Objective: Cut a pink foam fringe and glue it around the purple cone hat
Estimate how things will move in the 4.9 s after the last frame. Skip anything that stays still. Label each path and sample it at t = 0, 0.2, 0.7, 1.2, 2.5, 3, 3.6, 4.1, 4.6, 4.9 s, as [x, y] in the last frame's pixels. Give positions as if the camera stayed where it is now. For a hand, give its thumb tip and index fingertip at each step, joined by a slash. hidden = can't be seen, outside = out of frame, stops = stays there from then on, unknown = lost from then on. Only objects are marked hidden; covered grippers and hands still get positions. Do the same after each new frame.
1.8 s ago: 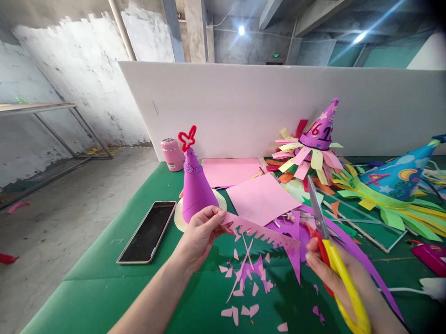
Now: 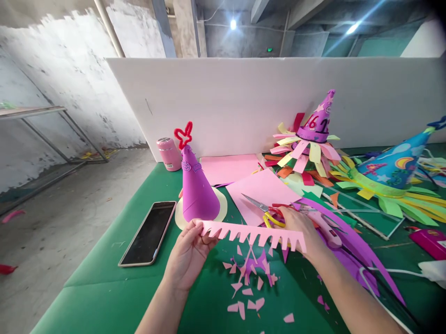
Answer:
pink foam fringe strip: [251, 233] [245, 230] [230, 226] [211, 218] [242, 227] [261, 219] [238, 213] [221, 203] [193, 195] [190, 189]
left hand: [207, 224]/[201, 228] [205, 225]/[198, 226] [194, 223]/[191, 227] [184, 215]/[187, 217] [235, 206]/[242, 211] [246, 210]/[242, 225] [210, 209]/[210, 211] [196, 207]/[196, 213] [165, 206]/[169, 218] [162, 189]/[167, 197]
right hand: [273, 223]/[274, 214] [279, 211]/[279, 205] [276, 219]/[274, 218] [244, 211]/[240, 209] [250, 212]/[258, 225] [279, 199]/[281, 218] [262, 204]/[259, 218] [254, 193]/[255, 215] [218, 184]/[221, 191] [216, 180]/[211, 183]

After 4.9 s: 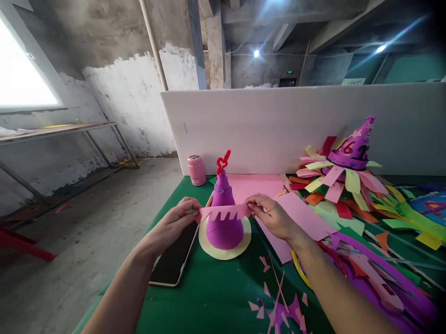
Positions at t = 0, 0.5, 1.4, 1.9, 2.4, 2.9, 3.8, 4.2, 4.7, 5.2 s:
pink foam fringe strip: [224, 212] [222, 210] [223, 207] [229, 210] [231, 212] [234, 216] [234, 221] [234, 221] [233, 221] [235, 230]
purple cone hat with red topper: [224, 219] [224, 219] [224, 218] [228, 221] [230, 222] [232, 227] [235, 231] [235, 232] [235, 233] [238, 238]
left hand: [201, 210]/[204, 217] [204, 204]/[207, 210] [209, 203]/[213, 202] [216, 206]/[219, 205] [219, 202]/[219, 199] [229, 214]/[231, 205] [240, 221]/[231, 202] [238, 221]/[230, 203] [238, 221]/[228, 205] [240, 230]/[229, 211]
right hand: [249, 205]/[244, 208] [242, 199]/[235, 199] [239, 201]/[230, 198] [242, 201]/[234, 198] [241, 199]/[238, 193] [242, 201]/[234, 196] [246, 201]/[236, 200] [245, 202]/[235, 201] [256, 211]/[251, 203] [251, 217]/[239, 207]

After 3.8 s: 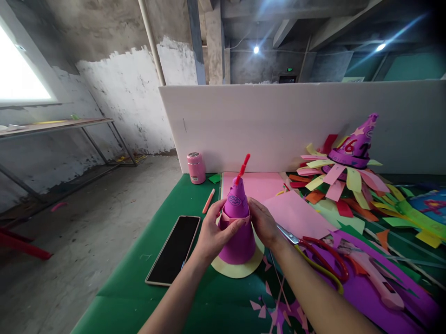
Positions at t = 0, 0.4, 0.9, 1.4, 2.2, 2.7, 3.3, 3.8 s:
pink foam fringe strip: [236, 220] [235, 220] [234, 220] [237, 229] [239, 241] [271, 230] [334, 265] [302, 291]
purple cone hat with red topper: [237, 230] [236, 231] [236, 232] [240, 238] [243, 249] [242, 242] [231, 227] [235, 232]
left hand: [241, 220]/[232, 200] [240, 220]/[231, 201] [239, 220]/[229, 203] [242, 229]/[231, 210] [235, 246]/[225, 230] [248, 252]/[219, 222] [241, 213]/[218, 197] [291, 290]/[283, 284]
right hand: [248, 199]/[237, 199] [247, 200]/[236, 200] [258, 209]/[253, 201] [253, 216]/[241, 206] [255, 221]/[240, 218] [287, 213]/[271, 211] [359, 254]/[342, 249] [309, 274]/[296, 278]

